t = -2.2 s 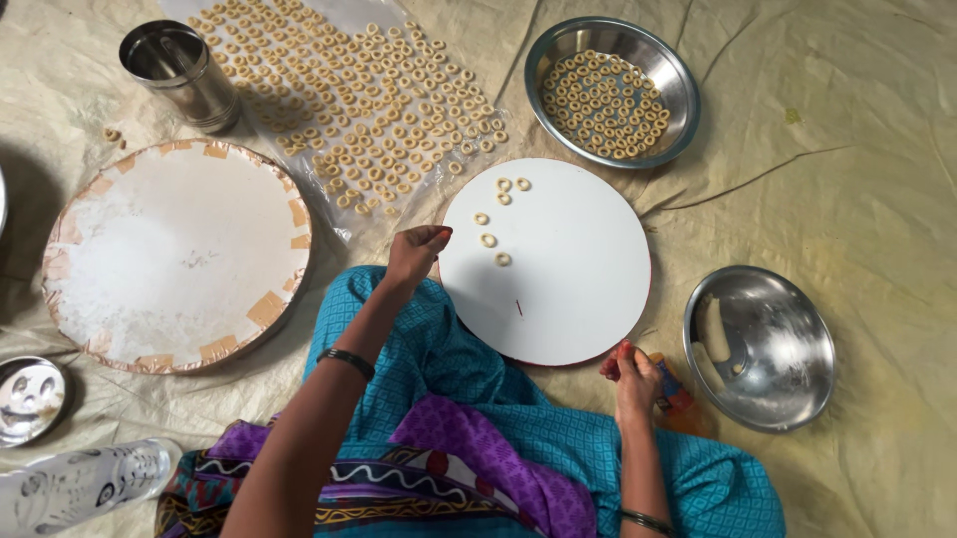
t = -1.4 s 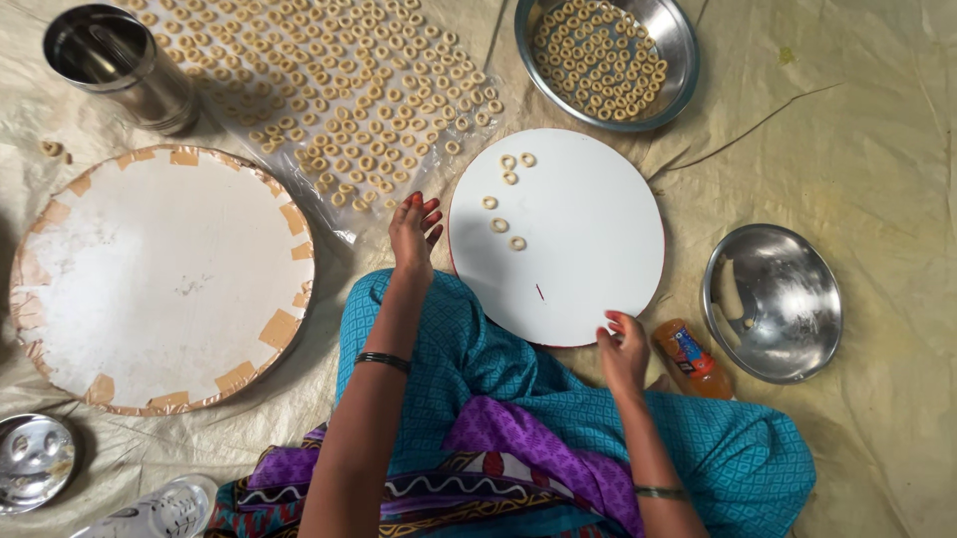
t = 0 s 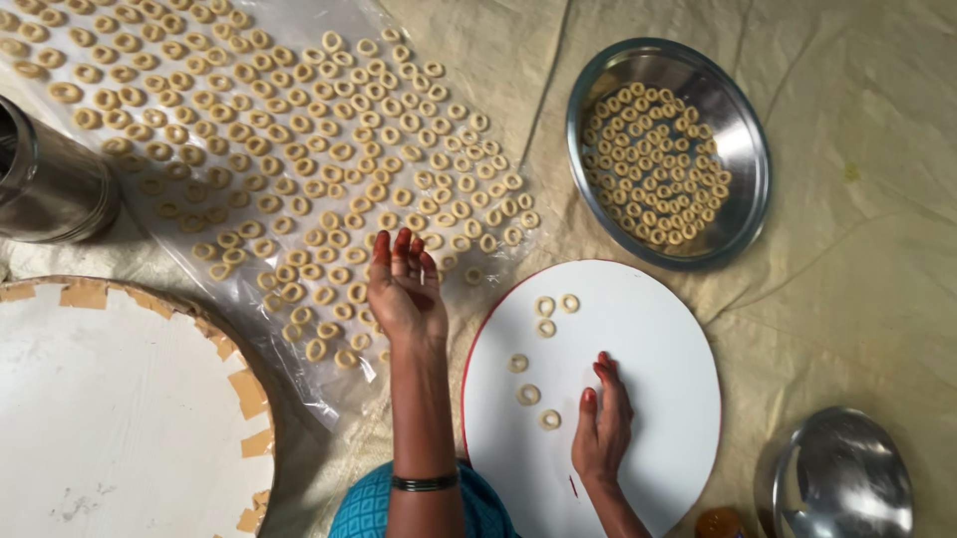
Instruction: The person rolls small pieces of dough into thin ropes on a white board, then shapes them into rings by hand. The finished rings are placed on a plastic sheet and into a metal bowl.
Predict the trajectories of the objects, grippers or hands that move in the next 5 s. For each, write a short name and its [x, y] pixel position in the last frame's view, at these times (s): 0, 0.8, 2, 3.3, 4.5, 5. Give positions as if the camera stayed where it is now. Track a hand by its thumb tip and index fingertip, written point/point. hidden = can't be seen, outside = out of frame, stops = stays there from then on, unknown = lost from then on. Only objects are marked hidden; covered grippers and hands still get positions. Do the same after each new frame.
small dough ring: hidden hidden hidden [430, 200] [378, 263] [399, 250]
small dough ring: hidden hidden hidden [436, 235] [409, 213] [427, 224]
left hand: [377, 253]/[383, 231] [354, 262]/[360, 238] [392, 248]/[402, 224] [312, 272]/[319, 249] [348, 260]/[354, 233] [360, 241]/[387, 214]
right hand: [588, 391]/[598, 363] [568, 353]/[574, 334] [579, 311]/[586, 303] [438, 210]/[431, 195] [405, 219]/[403, 201] [433, 225]/[426, 213]

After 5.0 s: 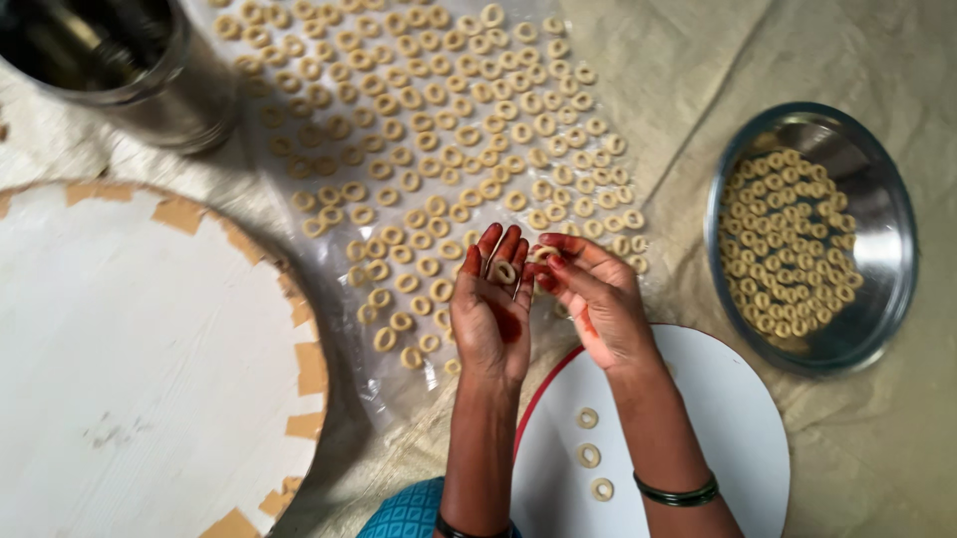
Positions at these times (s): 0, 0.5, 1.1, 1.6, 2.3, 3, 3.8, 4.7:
small dough ring: [504, 272] [519, 277] [342, 280] [383, 274] [450, 231] [431, 161] hidden hidden
small dough ring: [544, 254] [537, 284] [401, 158] hidden hidden hidden hidden hidden
left hand: [469, 251]/[497, 226] [498, 254]/[526, 236] [300, 281]/[321, 234] [342, 279]/[368, 239] [398, 283]/[421, 249] [390, 291]/[398, 251] [379, 293]/[388, 257] [370, 295]/[376, 258]
right hand: [556, 259]/[546, 240] [543, 299]/[539, 272] [403, 168]/[405, 150] [369, 258]/[357, 234] [454, 243]/[452, 214] [441, 160]/[432, 148] [445, 188]/[448, 168] [467, 190]/[471, 172]

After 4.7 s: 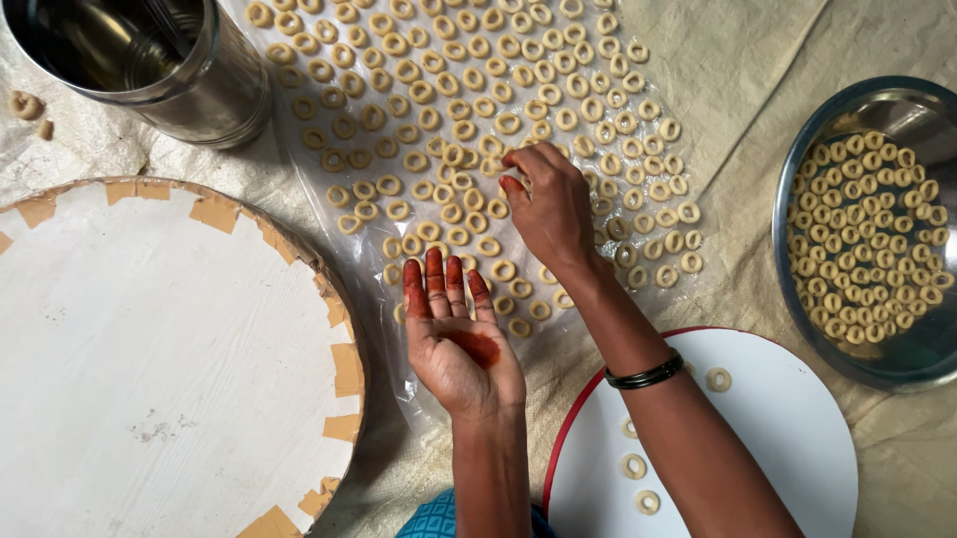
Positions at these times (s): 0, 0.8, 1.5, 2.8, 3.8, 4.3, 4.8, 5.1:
left hand: [411, 297]/[414, 257] [401, 298]/[404, 262] [395, 298]/[396, 263] stops
right hand: [506, 184]/[510, 165] [512, 210]/[518, 191] [492, 204]/[501, 192] [534, 230]/[532, 210] [550, 277]/[550, 272] [533, 221]/[532, 201] [703, 224]/[713, 205] [701, 243]/[704, 236]

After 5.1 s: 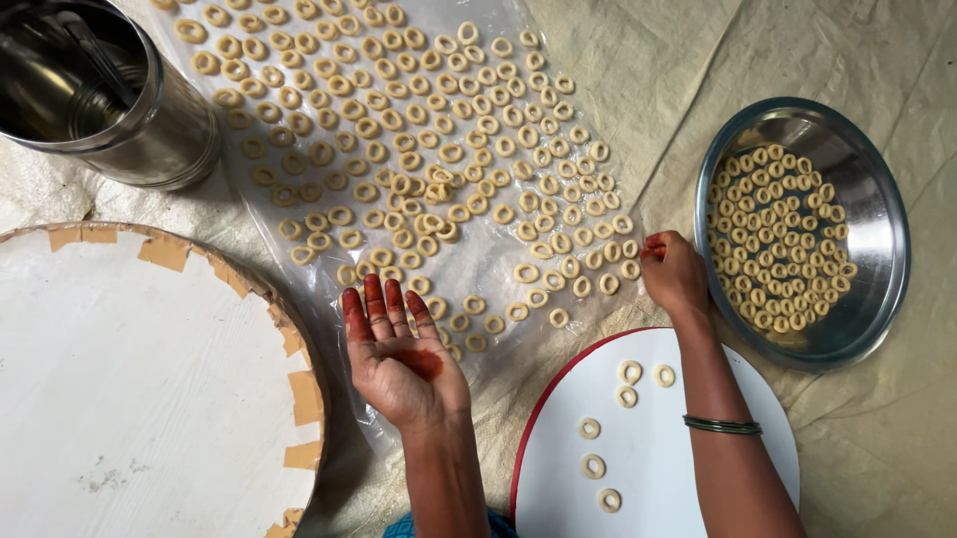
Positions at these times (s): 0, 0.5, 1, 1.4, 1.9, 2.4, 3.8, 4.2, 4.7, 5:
steel bowl of dough rings: [803, 232] [803, 232] [803, 232] [881, 201] outside [943, 333] stops
left hand: [350, 319]/[352, 285] [350, 317]/[352, 283] [352, 324]/[352, 284] [346, 325]/[350, 286] [494, 266]/[506, 233] [490, 256]/[503, 232] [476, 249]/[491, 227] [472, 247]/[487, 226] stops
right hand: [647, 251]/[651, 245] [677, 253]/[674, 253] [762, 258]/[791, 250] [762, 252]/[780, 261] [820, 344]/[846, 341] [643, 258]/[657, 260] [697, 217]/[705, 202] [701, 199]/[703, 193] [624, 259]/[631, 242] [646, 237]/[656, 222]

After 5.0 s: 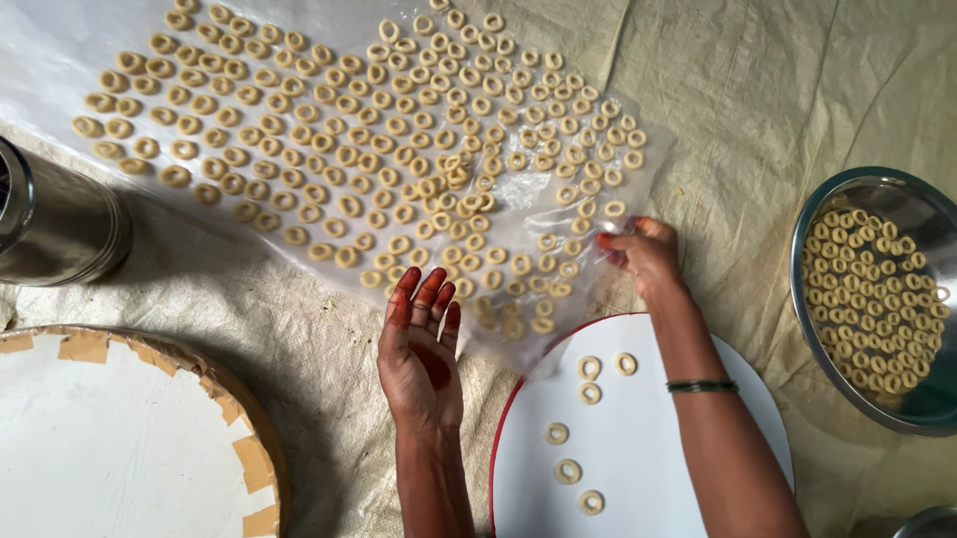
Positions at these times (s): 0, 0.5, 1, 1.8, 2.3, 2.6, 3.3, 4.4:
left hand: [396, 298]/[416, 270] [392, 295]/[410, 267] [389, 295]/[407, 266] [408, 300]/[422, 272] [435, 304]/[443, 274] [445, 295]/[455, 276] [476, 304]/[485, 285] [476, 302]/[485, 285]
right hand: [607, 239]/[615, 222] [680, 204]/[696, 197] [729, 234]/[751, 221] [806, 278]/[833, 263] [850, 312]/[868, 295] [883, 339]/[903, 326] [884, 409]/[896, 393] [904, 391]/[914, 397]

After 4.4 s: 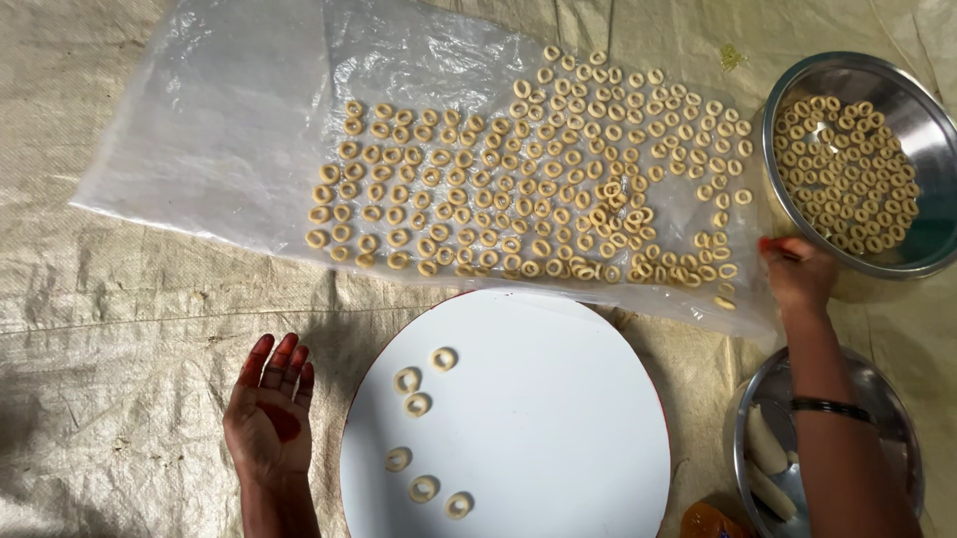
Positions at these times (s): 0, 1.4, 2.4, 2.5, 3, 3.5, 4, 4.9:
left hand: [250, 367]/[270, 340] [284, 347]/[306, 321] [386, 355]/[383, 337] [385, 355]/[384, 338] [382, 355]/[383, 338] [355, 339]/[321, 306] [350, 339]/[328, 300] [325, 327]/[311, 296]
right hand: [760, 243]/[770, 244] [625, 233]/[634, 218] [665, 274]/[661, 272] [664, 272]/[667, 266] [685, 226]/[686, 221] [692, 225]/[690, 219] [818, 223]/[814, 228] [721, 232]/[764, 248]

